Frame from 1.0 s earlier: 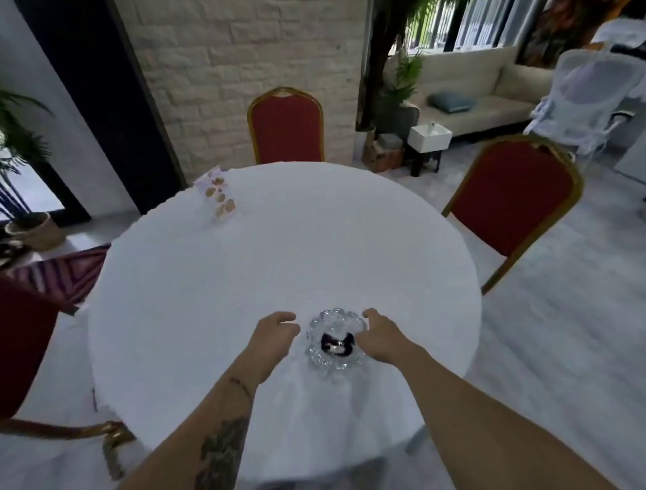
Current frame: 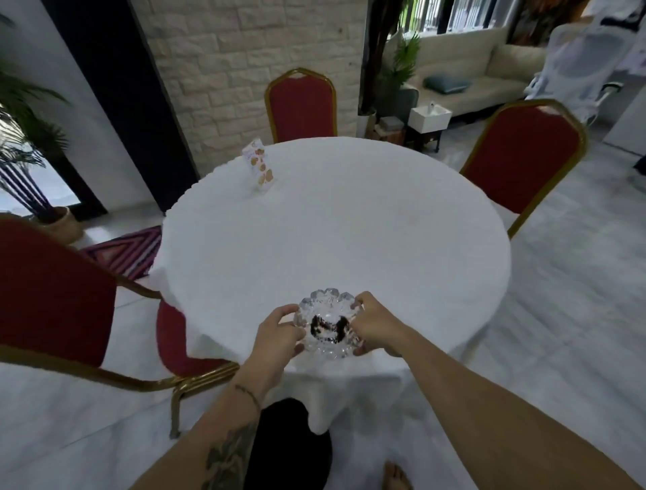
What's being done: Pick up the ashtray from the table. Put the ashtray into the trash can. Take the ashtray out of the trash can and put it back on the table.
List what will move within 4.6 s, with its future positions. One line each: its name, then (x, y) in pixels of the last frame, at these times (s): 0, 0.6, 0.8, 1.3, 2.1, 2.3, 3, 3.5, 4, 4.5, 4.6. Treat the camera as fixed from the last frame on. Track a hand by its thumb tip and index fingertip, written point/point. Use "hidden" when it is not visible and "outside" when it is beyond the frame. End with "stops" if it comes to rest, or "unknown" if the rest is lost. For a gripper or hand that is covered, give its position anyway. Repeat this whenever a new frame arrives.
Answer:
clear glass ashtray: (329, 322) (220, 452) (231, 467) (261, 451) (267, 450) (266, 450) (266, 446) (264, 446) (251, 461) outside outside
left hand: (301, 336)/(303, 313) (186, 473)/(193, 438) (202, 481)/(204, 450) (239, 449)/(238, 444) (253, 458)/(252, 451) (252, 461)/(251, 450) (251, 458)/(251, 446) (246, 443)/(249, 425) (227, 454)/(236, 437) (163, 488)/(179, 455) outside/(181, 458)
right hand: (358, 330)/(351, 309) (237, 453)/(234, 422) (262, 467)/(251, 429) (279, 449)/(271, 432) (289, 454)/(280, 444) (286, 452)/(278, 443) (284, 449)/(276, 439) (280, 440)/(273, 426) (269, 449)/(259, 430) (239, 469)/(225, 441) (241, 476)/(223, 448)

